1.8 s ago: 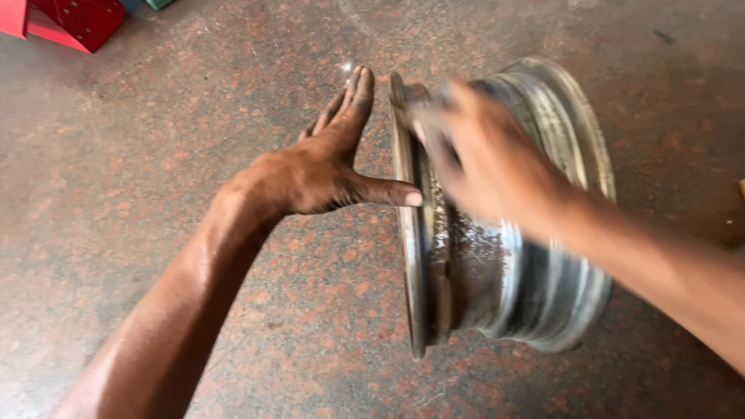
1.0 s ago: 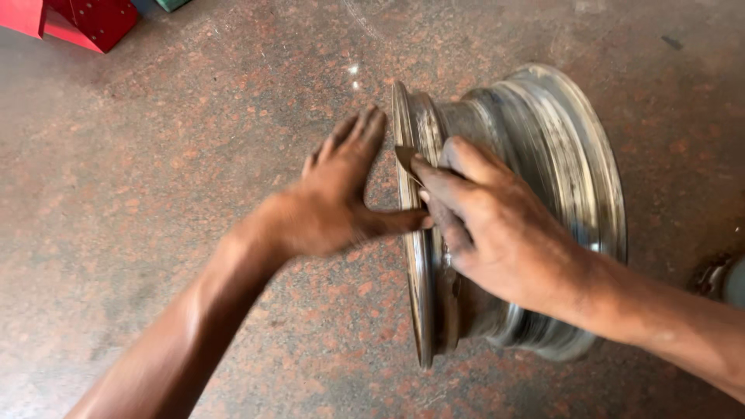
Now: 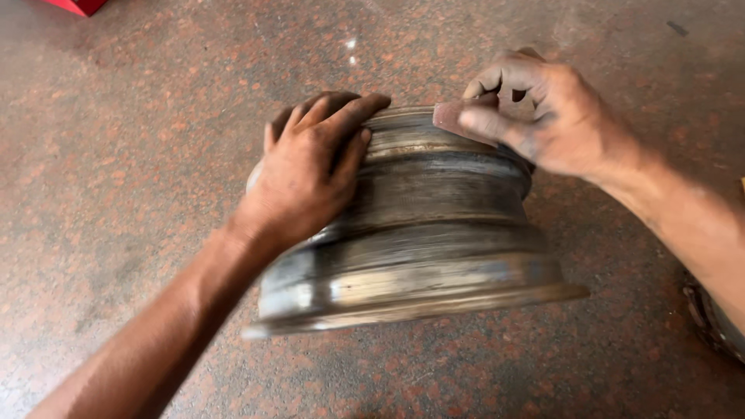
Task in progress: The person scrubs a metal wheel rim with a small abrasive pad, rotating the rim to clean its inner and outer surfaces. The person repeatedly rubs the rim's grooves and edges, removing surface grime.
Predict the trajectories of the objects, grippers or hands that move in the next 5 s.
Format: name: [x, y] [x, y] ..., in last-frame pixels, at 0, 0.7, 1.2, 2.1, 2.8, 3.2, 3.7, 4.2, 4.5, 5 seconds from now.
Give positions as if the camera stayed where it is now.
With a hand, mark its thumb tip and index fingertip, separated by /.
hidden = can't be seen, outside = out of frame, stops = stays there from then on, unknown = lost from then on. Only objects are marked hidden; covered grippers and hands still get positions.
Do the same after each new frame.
silver metal wheel rim: [407, 221] [419, 224] [410, 230] [415, 237] [417, 228] [408, 229] [409, 227] [412, 232] [413, 224] [415, 237]
small piece of sandpaper: [460, 120] [419, 122] [438, 125] [514, 105] [455, 133] [469, 127] [405, 130] [487, 124] [410, 122] [485, 135]
left hand: [363, 138]/[375, 101] [419, 152]/[389, 105] [427, 157]/[389, 108] [432, 162]/[392, 109] [433, 157]/[394, 106] [432, 159]/[395, 104] [430, 160]/[396, 103] [432, 165]/[396, 104] [434, 163]/[398, 100] [430, 170]/[400, 104]
right hand: [470, 124]/[469, 113] [452, 136]/[435, 118] [460, 135]/[450, 136] [511, 116]/[498, 110] [493, 142]/[464, 125] [485, 145]/[456, 131] [461, 145]/[430, 136] [486, 140]/[464, 127] [455, 143]/[433, 130] [474, 151]/[461, 138]

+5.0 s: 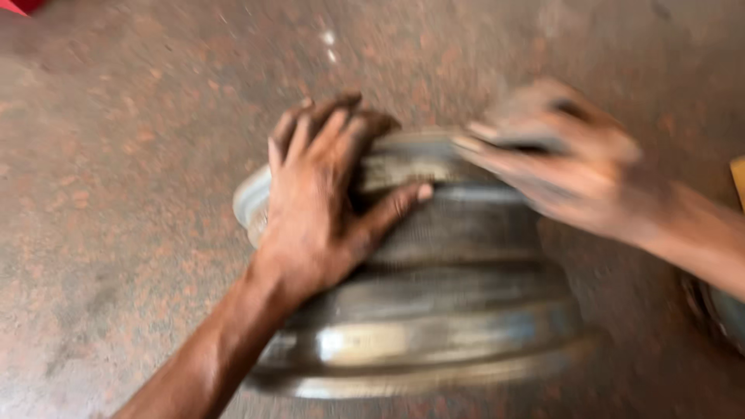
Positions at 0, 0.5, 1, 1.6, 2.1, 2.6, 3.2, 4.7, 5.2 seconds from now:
silver metal wheel rim: [413, 265] [402, 260] [376, 242] [322, 210] [320, 204] [330, 207] [327, 207] [332, 196] [336, 194]
small piece of sandpaper: [483, 145] [433, 157] [443, 165] [409, 157] [403, 129] [408, 162] [411, 117] [395, 93] [418, 134]
left hand: [427, 190]/[388, 116] [410, 186]/[398, 89] [418, 277]/[334, 124] [377, 263]/[350, 86] [378, 266]/[356, 86] [380, 265]/[360, 88] [381, 266]/[358, 85] [370, 249]/[359, 69] [379, 227]/[360, 73]
right hand: [471, 162]/[458, 150] [455, 203]/[434, 176] [492, 205]/[453, 194] [451, 145]/[396, 159] [441, 147]/[399, 153] [438, 148]/[400, 155] [439, 126]/[403, 121] [440, 117]/[400, 121] [453, 157]/[417, 164]

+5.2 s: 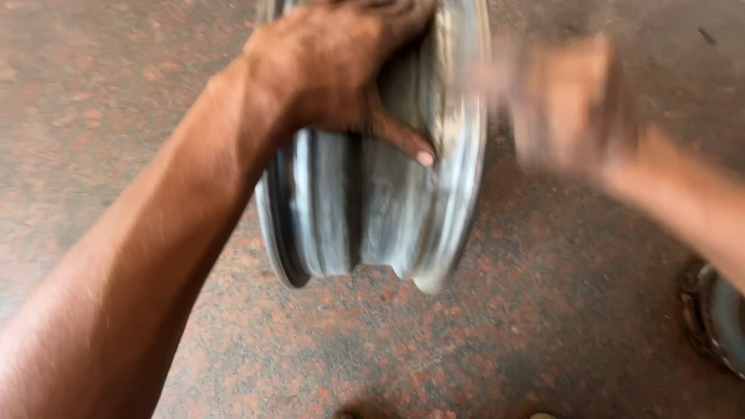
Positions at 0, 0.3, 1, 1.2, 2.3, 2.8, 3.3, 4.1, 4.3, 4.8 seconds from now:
silver metal wheel rim: [372, 134] [361, 129] [349, 132] [354, 148] [357, 152] [364, 146] [358, 143] [359, 143] [368, 155] [365, 140]
small piece of sandpaper: [468, 79] [473, 61] [444, 74] [439, 80] [445, 135] [440, 144] [442, 49] [447, 113] [446, 150] [441, 45]
left hand: [414, 171]/[415, 9] [406, 162]/[401, 4] [391, 166]/outside [393, 164]/outside [396, 170]/[401, 11] [399, 149]/[398, 15] [392, 156]/[391, 18] [394, 164]/[404, 27] [395, 164]/[402, 32] [397, 151]/[403, 21]
right hand: [501, 107]/[461, 113] [491, 98]/[451, 99] [472, 87]/[437, 87] [474, 114]/[433, 114] [472, 136]/[431, 116] [477, 110]/[439, 93] [477, 96]/[431, 73] [470, 126]/[427, 107] [479, 120]/[434, 103] [481, 96]/[438, 68]

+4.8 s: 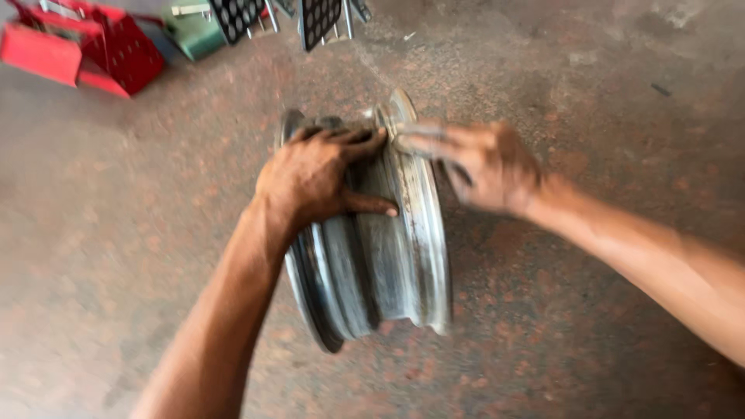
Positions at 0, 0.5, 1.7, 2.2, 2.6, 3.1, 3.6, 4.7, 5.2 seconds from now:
silver metal wheel rim: [364, 221] [383, 211] [398, 249] [403, 241] [395, 241] [397, 241] [396, 238] [392, 241] [396, 237]
small piece of sandpaper: [407, 144] [422, 125] [452, 157] [464, 162] [461, 204] [454, 159] [453, 142] [470, 212] [459, 172]
left hand: [390, 226]/[378, 131] [358, 175]/[313, 133] [413, 173]/[400, 151] [412, 177]/[400, 154] [410, 171]/[398, 151] [408, 170]/[400, 150] [407, 166]/[398, 151] stops
right hand: [447, 172]/[407, 161] [450, 137]/[413, 126] [490, 173]/[450, 176] [492, 168]/[456, 153] [488, 182]/[450, 180] [481, 161]/[448, 153] [475, 165]/[448, 162] [472, 184]/[450, 177] [473, 175]/[449, 164]

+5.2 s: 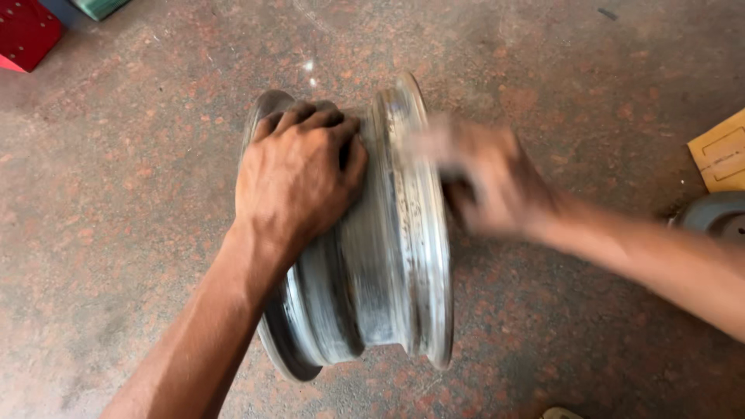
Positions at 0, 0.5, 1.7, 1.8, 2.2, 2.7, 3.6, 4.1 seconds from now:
silver metal wheel rim: [352, 230] [347, 219] [345, 205] [347, 200] [350, 202] [348, 194] [352, 191] [355, 194]
small piece of sandpaper: [419, 151] [405, 104] [409, 108] [428, 156] [428, 152] [426, 183] [442, 89] [456, 79]
left hand: [358, 145]/[347, 123] [350, 136]/[340, 133] [349, 113]/[345, 99] [348, 112]/[344, 98] [353, 115]/[348, 108] [352, 100]/[332, 113] [350, 97]/[338, 113] [360, 98]/[333, 113]
right hand: [435, 154]/[407, 143] [406, 159]/[394, 123] [442, 131]/[408, 135] [445, 142]/[413, 149] [438, 142]/[412, 141] [427, 159]/[412, 152] [471, 83]/[442, 69] [429, 98]/[428, 94]

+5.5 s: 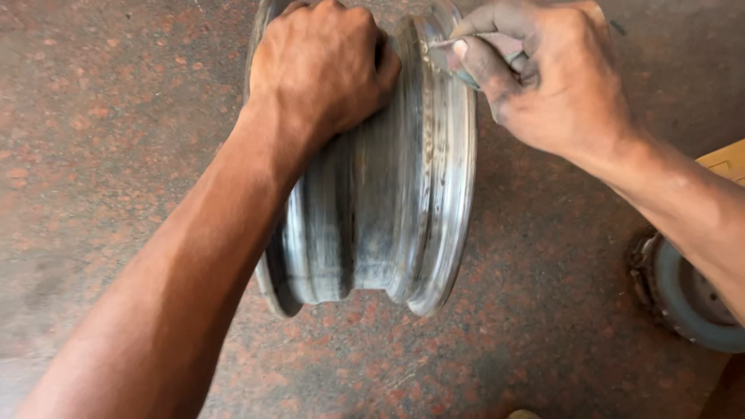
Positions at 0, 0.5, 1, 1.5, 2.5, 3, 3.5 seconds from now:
silver metal wheel rim: [364, 157] [368, 155] [372, 144] [374, 156] [362, 158] stops
small piece of sandpaper: [480, 54] [487, 136] [482, 127] [487, 54] [472, 16] [469, 121] [451, 19]
left hand: [384, 47]/[354, 66] [391, 41]/[358, 57] [393, 39]/[360, 48] [395, 48]/[363, 61] [393, 59]/[363, 75] [390, 88]/[372, 53] [394, 98]/[372, 52]
right hand: [464, 90]/[469, 95] [466, 127]/[477, 113] [461, 114]/[474, 116] [474, 91]/[473, 86] [456, 45]/[454, 41] [457, 104]/[452, 99] [440, 47]/[447, 52]

